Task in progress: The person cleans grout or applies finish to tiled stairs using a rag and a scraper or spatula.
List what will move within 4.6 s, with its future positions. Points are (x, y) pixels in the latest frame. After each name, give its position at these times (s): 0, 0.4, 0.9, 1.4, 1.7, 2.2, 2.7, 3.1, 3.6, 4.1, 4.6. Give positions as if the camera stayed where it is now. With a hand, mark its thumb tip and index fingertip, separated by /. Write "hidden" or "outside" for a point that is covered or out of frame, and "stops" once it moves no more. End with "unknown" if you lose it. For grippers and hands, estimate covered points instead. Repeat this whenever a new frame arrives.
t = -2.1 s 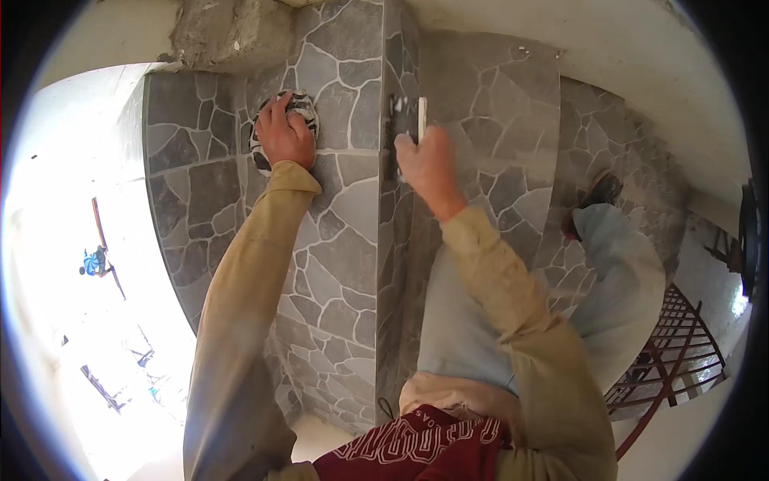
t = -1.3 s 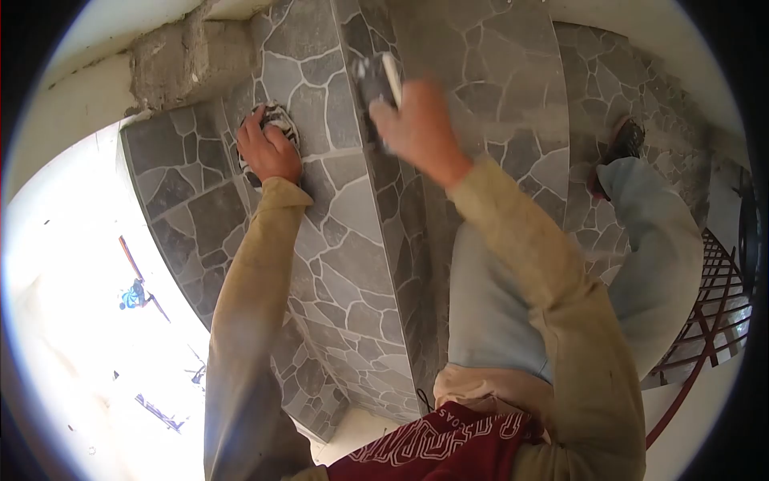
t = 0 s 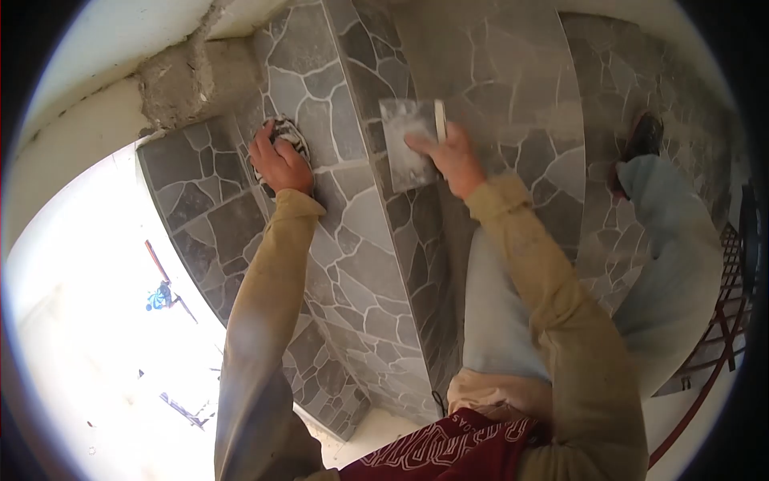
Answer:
flat metal scraper with white grip: (411, 139) (394, 106) (405, 123) (402, 154) (400, 143) (404, 150) (407, 192) (393, 184) (393, 171) (397, 211) (391, 154)
right hand: (398, 128)/(403, 114) (393, 106)/(397, 94) (396, 111)/(401, 104) (396, 139)/(404, 126) (398, 134)/(408, 125) (401, 144)/(407, 139) (413, 200)/(410, 182) (400, 181)/(387, 166) (401, 165)/(382, 144) (404, 210)/(386, 175) (403, 166)/(384, 136)

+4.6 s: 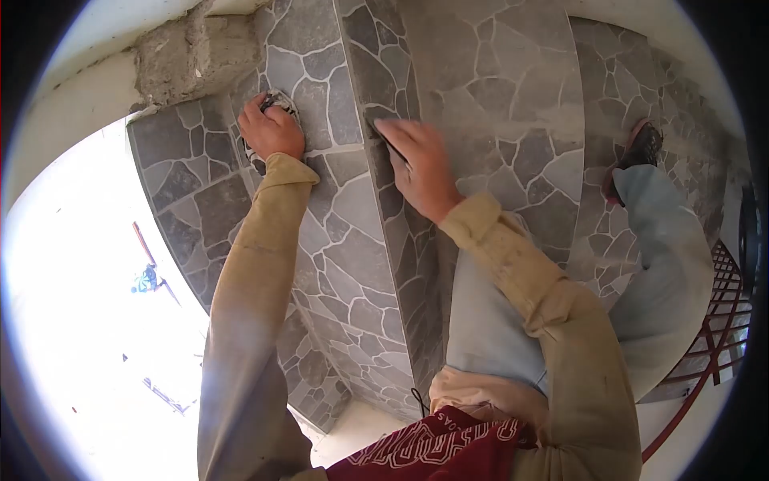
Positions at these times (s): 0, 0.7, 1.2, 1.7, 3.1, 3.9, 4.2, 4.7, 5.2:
flat metal scraper with white grip: (388, 141) (379, 121) (378, 120) (365, 78) outside outside outside outside (378, 5)
right hand: (400, 154)/(382, 121) (401, 137)/(374, 107) (393, 112)/(366, 82) (390, 89)/(360, 57) outside outside outside outside (384, 31)/(387, 21)

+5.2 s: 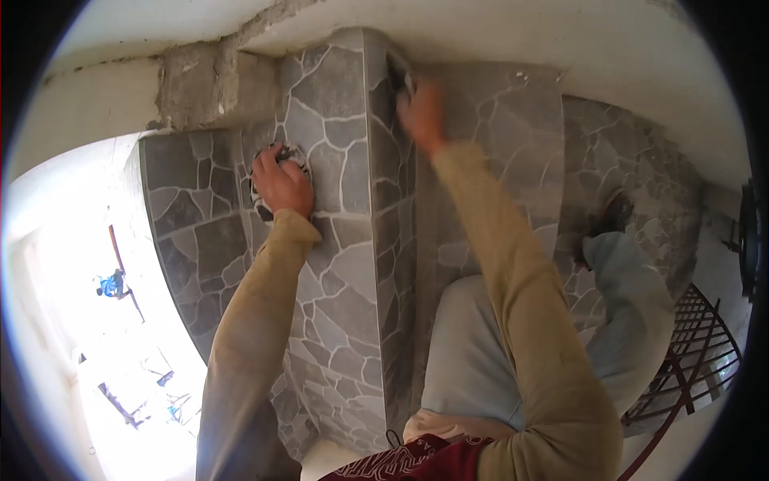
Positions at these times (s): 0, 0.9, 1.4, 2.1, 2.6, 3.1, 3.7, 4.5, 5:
flat metal scraper with white grip: (399, 78) (408, 121) (419, 134) (391, 63) (399, 67) (396, 62) (398, 72) (405, 96) (422, 85)
black-and-white striped rag: (280, 179) (278, 182) (289, 164) (303, 119) (309, 114) stops
left hand: (283, 162)/(278, 145) (286, 163)/(281, 147) (299, 151)/(299, 129) (309, 115)/(312, 89) (315, 112)/(313, 89) stops
right hand: (400, 105)/(403, 95) (400, 124)/(411, 130) (417, 139)/(422, 142) (405, 87)/(398, 58) (397, 98)/(395, 70) (396, 87)/(393, 61) (396, 101)/(406, 72) (412, 105)/(413, 96) (419, 88)/(423, 91)

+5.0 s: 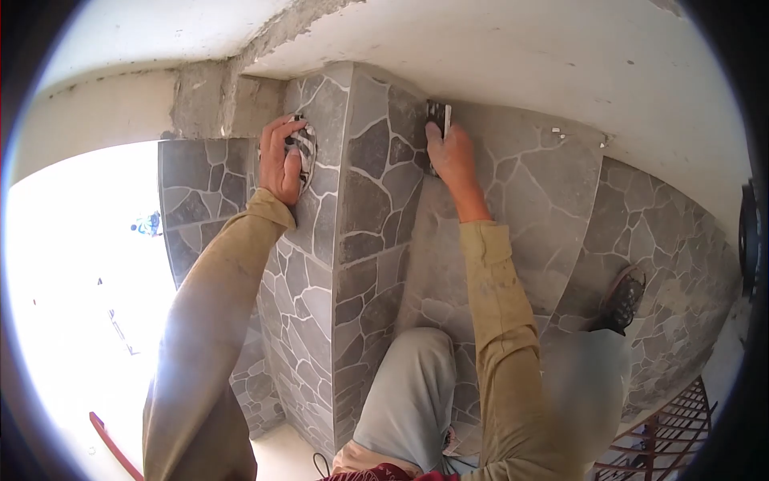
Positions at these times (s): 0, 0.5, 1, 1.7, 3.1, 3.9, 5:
flat metal scraper with white grip: (437, 124) (420, 124) (403, 115) (412, 112) (419, 133) (428, 118) (428, 124)
black-and-white striped rag: (296, 153) (298, 153) (299, 152) (300, 153) (279, 164) (274, 168) hidden
left hand: (296, 152)/(301, 123) (297, 151)/(301, 124) (298, 150)/(302, 123) (298, 150)/(303, 123) (287, 156)/(289, 132) stops
right hand: (431, 128)/(439, 131) (423, 132)/(428, 133) (417, 132)/(421, 128) (413, 133)/(416, 126) (413, 117)/(422, 121) (412, 100)/(425, 97) (411, 107)/(422, 102)

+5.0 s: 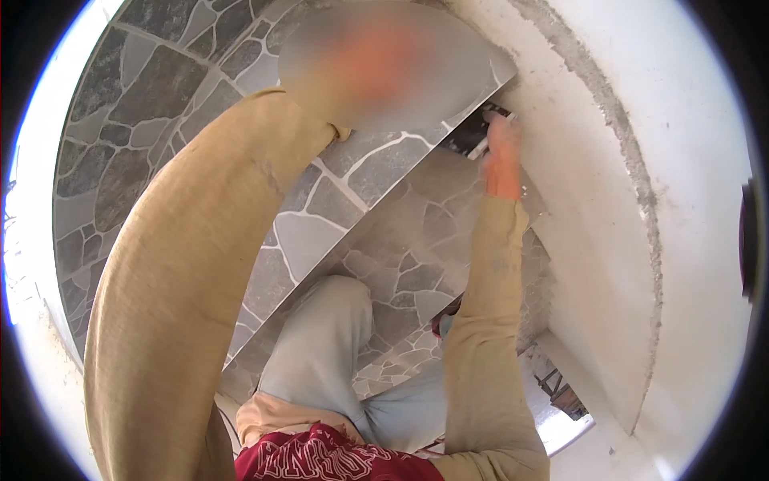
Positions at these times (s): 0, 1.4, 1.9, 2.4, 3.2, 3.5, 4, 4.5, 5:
flat metal scraper with white grip: (476, 130) (467, 120) (467, 116) (471, 113) (474, 116) (479, 119) (491, 115) (503, 112) (503, 118)
left hand: (400, 67)/(424, 51) (426, 79)/(437, 55) (429, 77)/(442, 56) (425, 76)/(438, 54) (431, 80)/(438, 54) (423, 76)/(439, 56) (427, 79)/(441, 57) stops
right hand: (483, 113)/(482, 111) (458, 136)/(485, 127) (461, 132)/(486, 123) (462, 128)/(486, 120) (465, 134)/(488, 122) (470, 132)/(495, 120) (477, 128)/(501, 116) (485, 127)/(509, 112) (489, 128)/(514, 113)

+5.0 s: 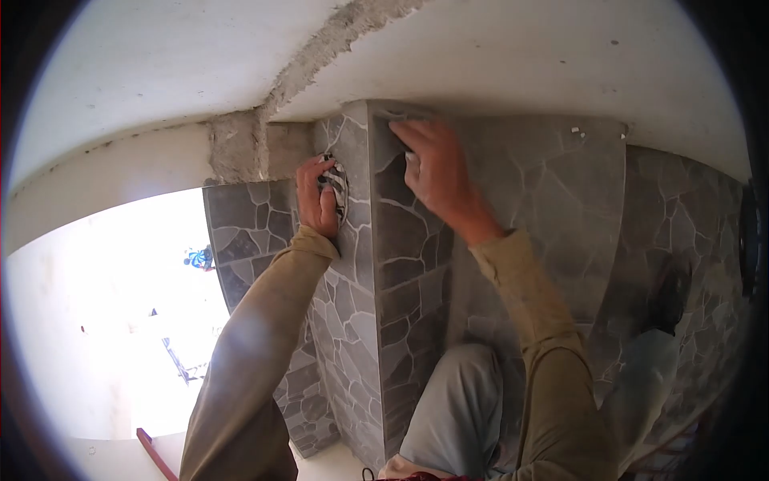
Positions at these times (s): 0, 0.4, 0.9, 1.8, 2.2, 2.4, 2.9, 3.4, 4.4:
flat metal scraper with white grip: (402, 137) (400, 138) (393, 138) (381, 144) (383, 136) (384, 144) (451, 129) (404, 113) (426, 116)
black-and-white striped rag: (332, 191) (330, 191) (330, 191) (330, 191) (330, 190) (331, 190) (319, 198) (316, 202) (314, 204)
right hand: (411, 154)/(396, 125) (404, 151)/(393, 118) (393, 148)/(384, 112) (397, 152)/(397, 123) (402, 150)/(398, 125) (391, 157)/(400, 141) (450, 142)/(460, 136) (406, 116)/(412, 111) (426, 119)/(431, 109)

